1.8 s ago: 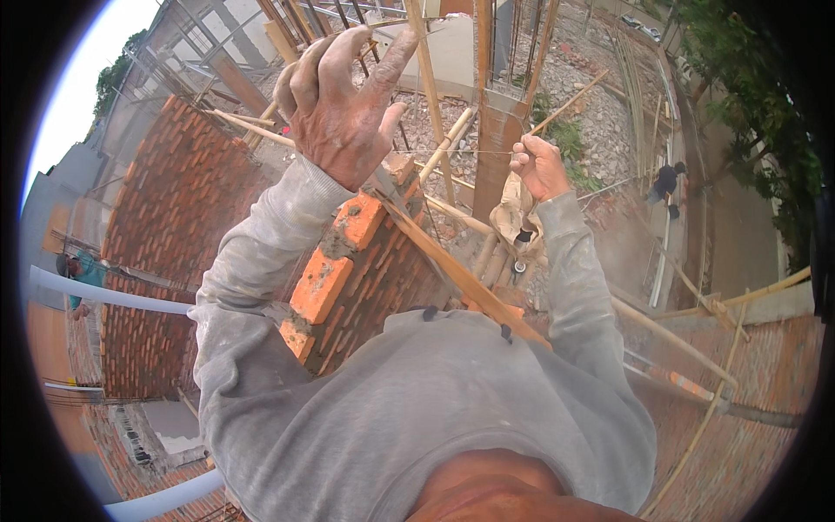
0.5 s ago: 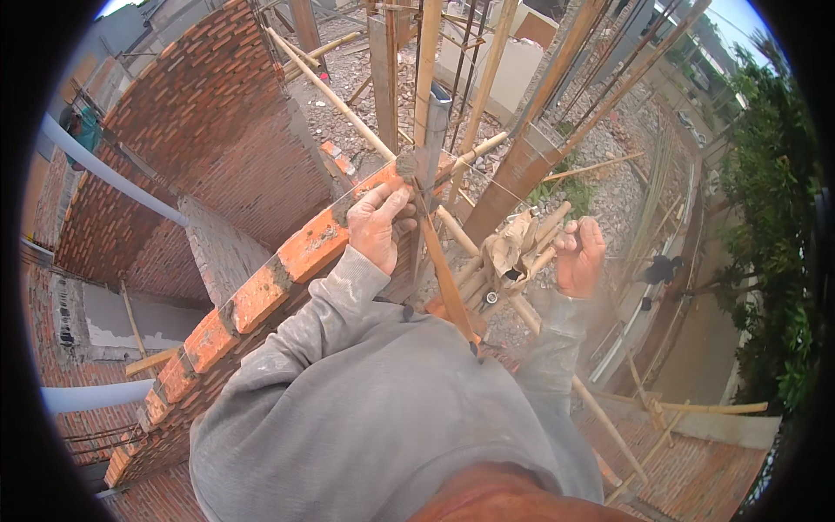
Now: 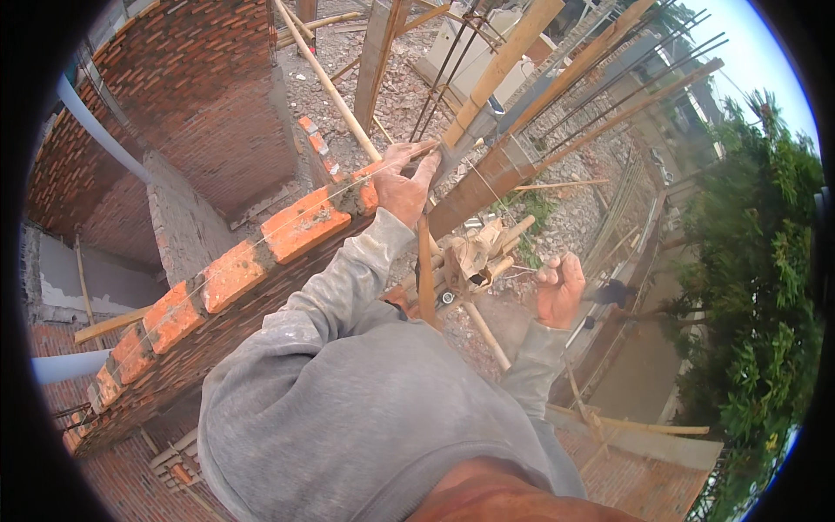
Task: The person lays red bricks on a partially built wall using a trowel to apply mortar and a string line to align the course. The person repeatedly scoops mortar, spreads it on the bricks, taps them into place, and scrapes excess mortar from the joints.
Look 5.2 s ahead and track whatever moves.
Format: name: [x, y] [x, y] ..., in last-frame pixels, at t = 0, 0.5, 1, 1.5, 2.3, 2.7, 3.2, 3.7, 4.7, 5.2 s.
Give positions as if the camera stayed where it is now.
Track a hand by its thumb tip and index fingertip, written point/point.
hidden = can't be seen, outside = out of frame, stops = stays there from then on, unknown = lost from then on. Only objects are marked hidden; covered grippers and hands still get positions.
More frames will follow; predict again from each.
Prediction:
thin white string line: [450, 154] [477, 193] [464, 187] [443, 205] [404, 229] [380, 211] [417, 178] [400, 167] [406, 181] [372, 146]
left hand: [432, 154]/[429, 145] [469, 195]/[473, 190] [455, 175]/[439, 141] [450, 175]/[448, 140] [442, 201]/[440, 185] [403, 206]/[406, 193] [439, 178]/[438, 165] [446, 177]/[449, 173] [362, 197]/[364, 196] [317, 127]/[319, 136]
right hand: [573, 257]/[566, 259] [561, 292]/[550, 293] [516, 313]/[500, 316] [437, 315]/[426, 322] [383, 301]/[369, 299] [330, 266]/[328, 249] [288, 192]/[298, 192] [328, 213]/[315, 193] [505, 102]/[498, 105] [417, 121]/[408, 130]

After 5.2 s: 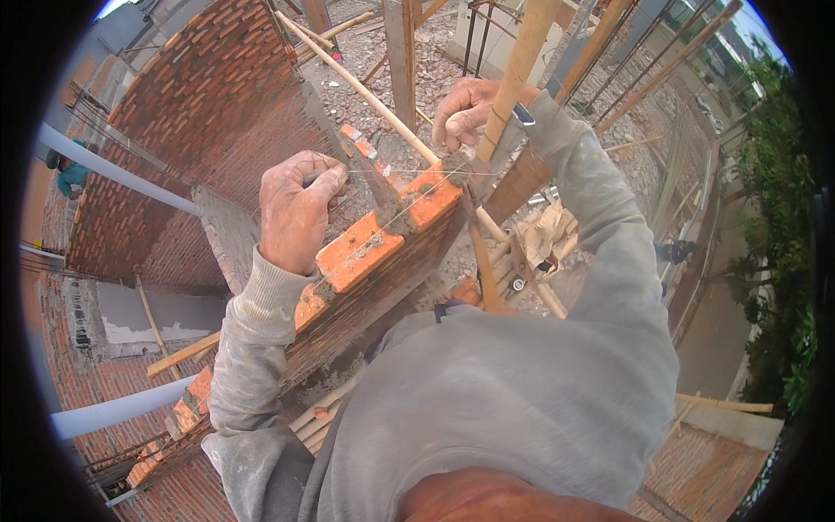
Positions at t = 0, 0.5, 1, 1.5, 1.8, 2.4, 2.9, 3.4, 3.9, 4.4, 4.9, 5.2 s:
thin white string line: [404, 174] [406, 103] [427, 132] [458, 164] [475, 159] [483, 162] [490, 164] [496, 168] [507, 197] [481, 204] [430, 152] [466, 153]
left hand: [341, 171]/[345, 179] [384, 83]/[379, 92] [396, 119]/[392, 124] [441, 183]/[437, 186] [444, 173]/[441, 175] [449, 176]/[446, 177] [454, 178]/[452, 171] [468, 173]/[476, 150] [485, 193]/[482, 160] [463, 225]/[476, 215] [388, 121]/[393, 122] [426, 95]/[425, 94]
right hand: [447, 135]/[442, 142] [433, 123]/[429, 135] [445, 122]/[444, 127] [460, 107]/[450, 111] [476, 104]/[468, 107] [491, 111]/[486, 107] [543, 132]/[539, 129] [570, 187]/[566, 184] [522, 238]/[514, 231] [462, 218]/[452, 209] [468, 199]/[464, 183] [522, 180]/[520, 170]

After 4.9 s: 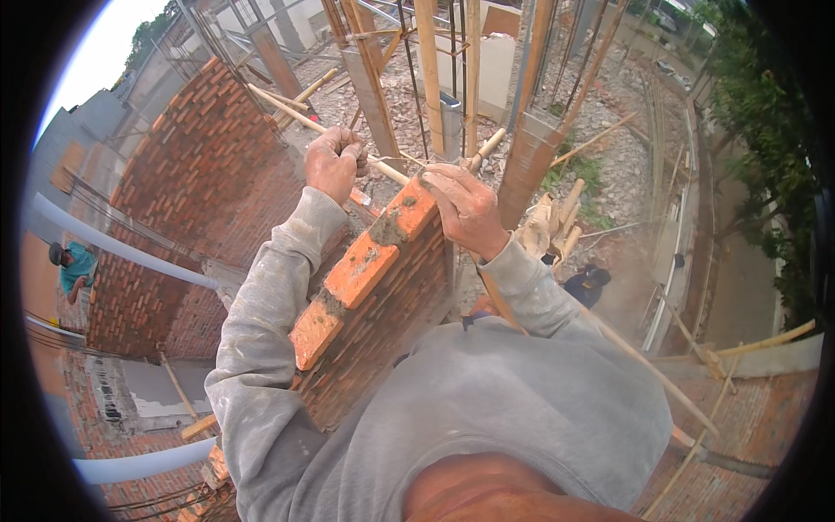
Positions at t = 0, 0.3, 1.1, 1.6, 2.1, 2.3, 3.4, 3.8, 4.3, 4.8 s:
thin white string line: [395, 159] [425, 161] [438, 168] [453, 173] [443, 174] [448, 168] [445, 159] [432, 167] [436, 176] [433, 169]
left hand: [358, 144]/[362, 145] [387, 120]/[387, 120] [442, 122]/[441, 115] [441, 199]/[451, 180] [436, 191]/[442, 169] [433, 182]/[438, 169] [457, 137]/[452, 133] [427, 158]/[447, 133] [443, 157]/[441, 133] [416, 177]/[418, 168]
right hand: [436, 189]/[428, 175] [481, 164]/[476, 156] [470, 153]/[463, 153] [458, 185]/[453, 176] [451, 177]/[452, 179] [450, 176]/[452, 181] [471, 129]/[465, 126] [479, 159]/[479, 150] [442, 174]/[446, 164] [441, 169]/[444, 165]

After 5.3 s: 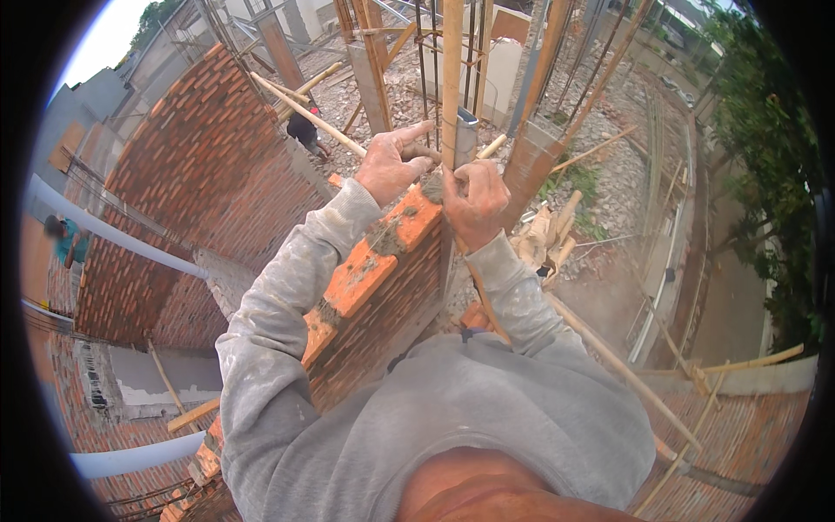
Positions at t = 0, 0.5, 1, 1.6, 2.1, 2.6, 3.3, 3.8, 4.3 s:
thin white string line: [434, 172] [351, 273] [224, 399] [235, 403] stops
left hand: [427, 165]/[428, 127] [456, 180]/[429, 112] [460, 182]/[428, 110] [419, 210]/[389, 152] [316, 452]/[300, 428] [404, 453]/[411, 456] [490, 424]/[492, 428] [482, 419]/[486, 419] [459, 438]/[463, 437]
right hand: [448, 172]/[458, 174] [459, 178]/[466, 171] [481, 186]/[494, 169] [381, 314]/[381, 308] [310, 380]/[280, 373] [303, 368]/[288, 363] [296, 363]/[289, 361] [294, 360]/[289, 364] [294, 361]/[282, 359]

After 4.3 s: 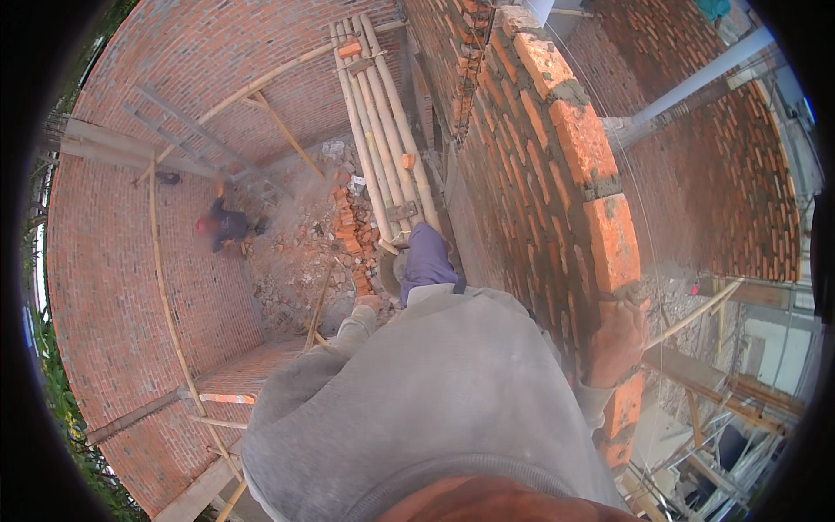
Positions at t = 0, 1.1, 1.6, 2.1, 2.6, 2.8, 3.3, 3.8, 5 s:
left hand: [378, 302]/[375, 303] [329, 235]/[328, 233] [317, 147]/[318, 149] [313, 97]/[313, 99] [306, 55]/[307, 56] [298, 50]/[299, 51] [301, 29]/[302, 31] outside outside
right hand: [615, 310]/[625, 297] [397, 82]/[399, 84] [385, 26]/[389, 29] [381, 2]/[383, 6] outside outside outside outside outside

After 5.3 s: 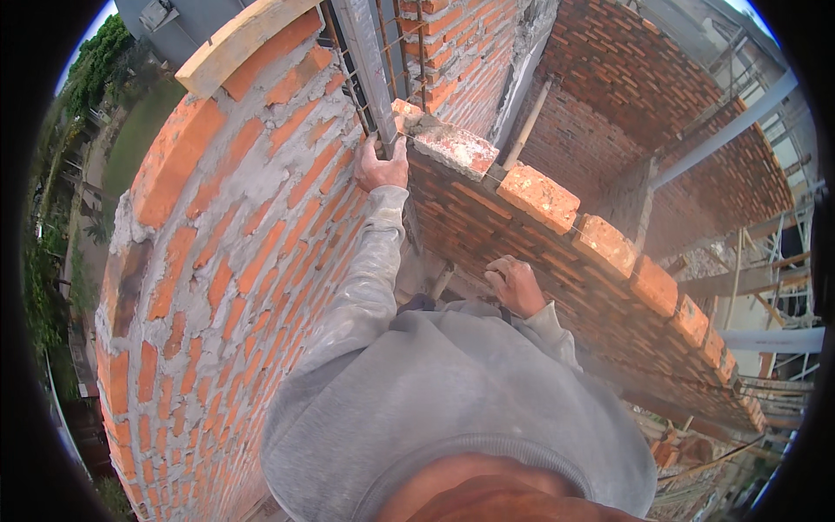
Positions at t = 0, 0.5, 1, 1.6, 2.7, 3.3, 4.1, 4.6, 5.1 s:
left hand: [398, 141]/[378, 137] [396, 140]/[383, 136] [376, 140]/[375, 137] [379, 119]/[388, 113] [379, 152]/[380, 144] [367, 114]/[370, 107] [376, 137]/[384, 137] [373, 135]/[374, 141] [347, 91]/[348, 98]
right hand: [490, 276]/[491, 271] [479, 278]/[481, 272] [466, 263]/[467, 256] [401, 126]/[401, 131] [387, 172]/[386, 166] [403, 117]/[402, 118] [382, 162]/[383, 155] [386, 140]/[383, 137] [414, 121]/[421, 116]

